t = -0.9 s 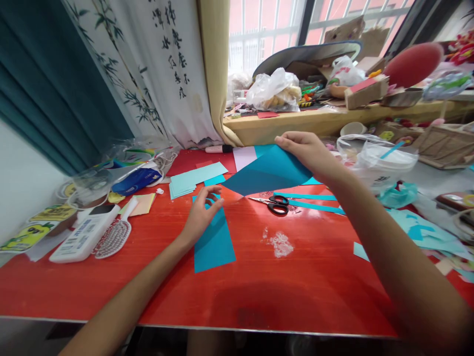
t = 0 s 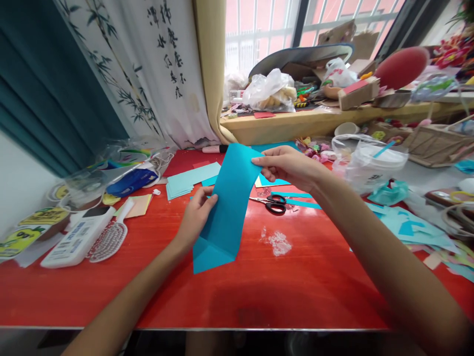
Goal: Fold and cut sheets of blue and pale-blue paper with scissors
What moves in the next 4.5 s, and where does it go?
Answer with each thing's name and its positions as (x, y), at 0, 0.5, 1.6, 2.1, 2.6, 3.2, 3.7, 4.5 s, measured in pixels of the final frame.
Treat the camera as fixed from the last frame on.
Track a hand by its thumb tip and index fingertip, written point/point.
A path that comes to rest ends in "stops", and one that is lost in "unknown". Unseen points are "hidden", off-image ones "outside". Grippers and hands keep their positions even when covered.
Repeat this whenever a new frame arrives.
creased blue paper sheet: (231, 201) (235, 228) (226, 200) (215, 230) (229, 226) (243, 268) (234, 281) (238, 283)
left hand: (217, 195)/(219, 196) (234, 211)/(228, 185) (205, 195)/(210, 186) (212, 220)/(219, 217) (194, 186)/(206, 176) (224, 215)/(223, 216) (224, 227)/(221, 229) (226, 223)/(227, 229)
right hand: (251, 163)/(267, 169) (227, 176)/(244, 186) (273, 155)/(250, 178) (244, 175)/(240, 174) (244, 187)/(238, 181) (246, 208)/(240, 200) (226, 226)/(242, 220) (228, 227)/(239, 231)

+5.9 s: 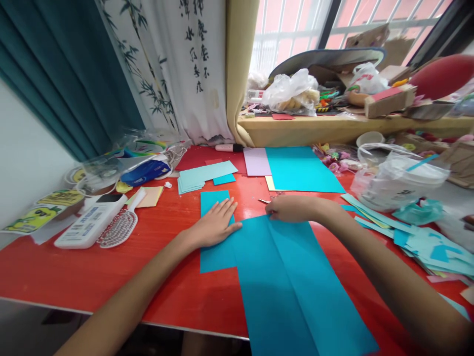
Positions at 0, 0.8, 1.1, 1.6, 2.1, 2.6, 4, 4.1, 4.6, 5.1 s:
creased blue paper sheet: (293, 287) (261, 261) (261, 258) (263, 257) (265, 259) (267, 261) (270, 264) (268, 258) (263, 249) (267, 249)
blue paper rectangle: (218, 235) (201, 210) stops
left hand: (243, 224)/(239, 203) (245, 226)/(248, 207) (246, 228)/(249, 208) (248, 227)/(249, 209) (251, 228)/(249, 209) (253, 228)/(250, 210) (255, 229)/(247, 210) (254, 227)/(249, 207) (254, 223)/(253, 206) unknown
right hand: (273, 215)/(270, 219) (254, 224)/(255, 199) (254, 227)/(254, 205) (253, 228)/(250, 205) (253, 227)/(251, 206) (253, 227)/(251, 206) (254, 226)/(252, 205) (254, 225)/(253, 203) (256, 218)/(252, 203) (257, 216)/(252, 202)

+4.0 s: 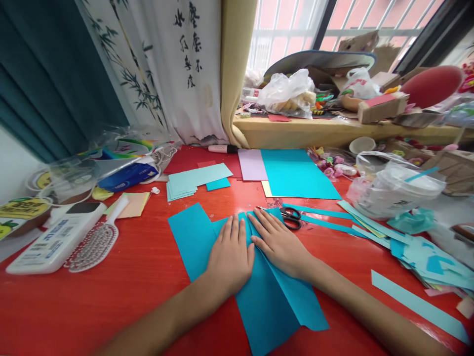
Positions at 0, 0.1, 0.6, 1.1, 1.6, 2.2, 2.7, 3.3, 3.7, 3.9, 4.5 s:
creased blue paper sheet: (270, 283) (267, 276) (262, 264) (265, 264) (261, 262) (252, 251) (254, 250) (251, 247) (251, 240) (251, 236) (251, 236)
right hand: (252, 239)/(249, 214) (252, 237)/(251, 212) (254, 230)/(249, 211) (255, 227)/(248, 210) (255, 236)/(252, 212) (250, 235)/(251, 213) (251, 234)/(250, 213) (252, 233)/(251, 213) (251, 230)/(251, 209) stops

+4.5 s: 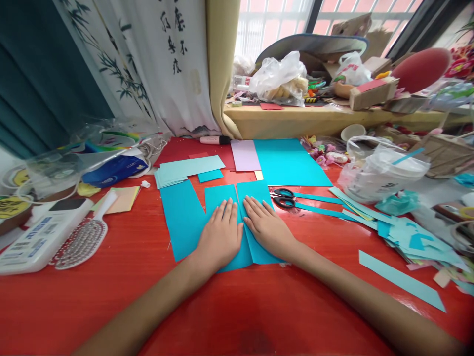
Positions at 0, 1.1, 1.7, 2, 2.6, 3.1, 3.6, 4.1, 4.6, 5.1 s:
creased blue paper sheet: (244, 225) (245, 211) (243, 211) (243, 212) (243, 212) (244, 211) (243, 202) (245, 201) (247, 202) (244, 196)
left hand: (244, 224)/(239, 205) (249, 232)/(243, 209) (248, 232)/(240, 208) (251, 231)/(238, 208) (251, 232)/(236, 210) (241, 228)/(238, 207) (244, 232)/(247, 215) (243, 238)/(247, 222) (242, 242)/(248, 224) (245, 242)/(252, 227)
right hand: (245, 219)/(242, 202) (246, 214)/(243, 197) (246, 224)/(242, 203) (247, 224)/(242, 204) (246, 225)/(241, 204) (251, 229)/(247, 207) (250, 221)/(248, 202) (248, 225)/(247, 203) unknown

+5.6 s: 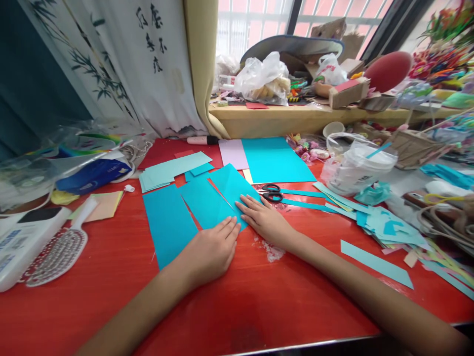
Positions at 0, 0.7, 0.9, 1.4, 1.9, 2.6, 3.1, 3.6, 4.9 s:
creased blue paper sheet: (226, 196) (231, 192) (231, 193) (232, 193) (230, 203) (217, 213) (224, 223) (215, 215) (228, 190)
blue paper rectangle: (169, 223) (169, 223) (169, 223) (169, 223) (169, 223) (172, 229) (187, 196) (218, 239) (230, 200)
left hand: (236, 244)/(243, 226) (244, 250)/(245, 228) (244, 249)/(244, 227) (240, 254)/(241, 232) (220, 222)/(214, 223) (161, 205)/(151, 197) (178, 190)/(179, 189) (197, 206)/(189, 199) (196, 205)/(197, 192)

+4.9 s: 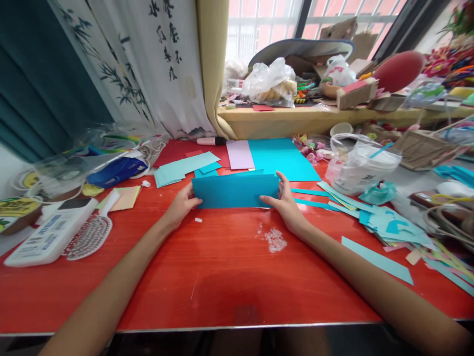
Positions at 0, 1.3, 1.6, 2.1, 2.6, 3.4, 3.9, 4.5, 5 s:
creased blue paper sheet: (234, 186) (235, 192) (237, 193) (251, 170) (238, 187) (237, 187) (240, 185) (247, 240) (242, 245)
blue paper rectangle: (236, 192) (234, 193) (236, 194) (239, 164) (236, 185) (238, 186) (240, 185) (248, 241) (242, 245)
pale-blue paper rectangle: (188, 164) (188, 164) (190, 161) (205, 182) (227, 213) (227, 216) (227, 215) (217, 214) (215, 217)
left hand: (204, 199)/(206, 187) (187, 173)/(184, 164) (184, 166)/(183, 169) (190, 166)/(191, 167) (214, 225)/(207, 227) (221, 231)/(222, 218) (223, 229)/(221, 220) (210, 196)/(207, 197) (229, 209)/(226, 197)
right hand: (263, 194)/(279, 168) (260, 198)/(257, 191) (261, 198)/(259, 189) (277, 187)/(282, 183) (270, 195)/(275, 192) (270, 195)/(275, 191) (273, 193)/(283, 190) (278, 211)/(268, 206) (276, 210)/(265, 200)

